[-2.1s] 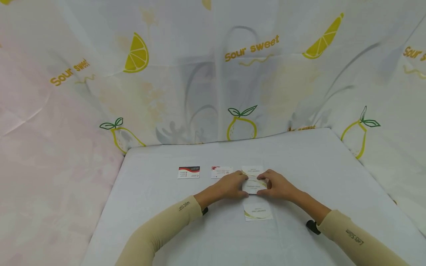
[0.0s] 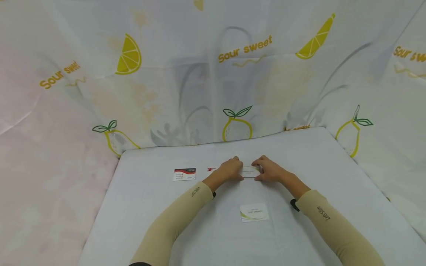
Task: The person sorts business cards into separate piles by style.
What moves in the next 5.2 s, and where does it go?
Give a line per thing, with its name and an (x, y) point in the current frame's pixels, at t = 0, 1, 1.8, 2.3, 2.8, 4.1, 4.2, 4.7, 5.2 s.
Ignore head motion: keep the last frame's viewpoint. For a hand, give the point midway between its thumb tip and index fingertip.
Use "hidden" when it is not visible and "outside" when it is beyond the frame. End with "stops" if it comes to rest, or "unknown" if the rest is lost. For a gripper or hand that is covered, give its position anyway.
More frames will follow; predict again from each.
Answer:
left hand: (239, 174) (239, 174) (240, 172) (237, 176) (236, 182) (243, 217) stops
right hand: (250, 173) (250, 173) (250, 173) (251, 173) (251, 173) (255, 209) (255, 211) (256, 215) (256, 208)

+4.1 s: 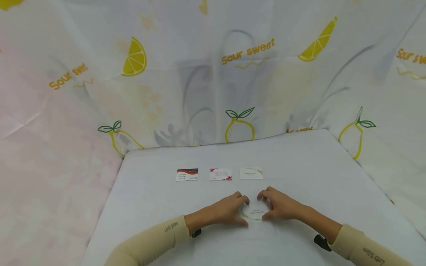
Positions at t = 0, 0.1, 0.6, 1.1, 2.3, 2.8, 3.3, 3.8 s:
white business card with gold curves: (256, 212) (256, 212) (256, 213) (256, 214) (249, 198) (251, 172) stops
left hand: (245, 217) (245, 217) (245, 216) (245, 215) (239, 199) (241, 173) stops
right hand: (257, 210) (257, 212) (258, 215) (258, 209) (252, 202) (253, 176) stops

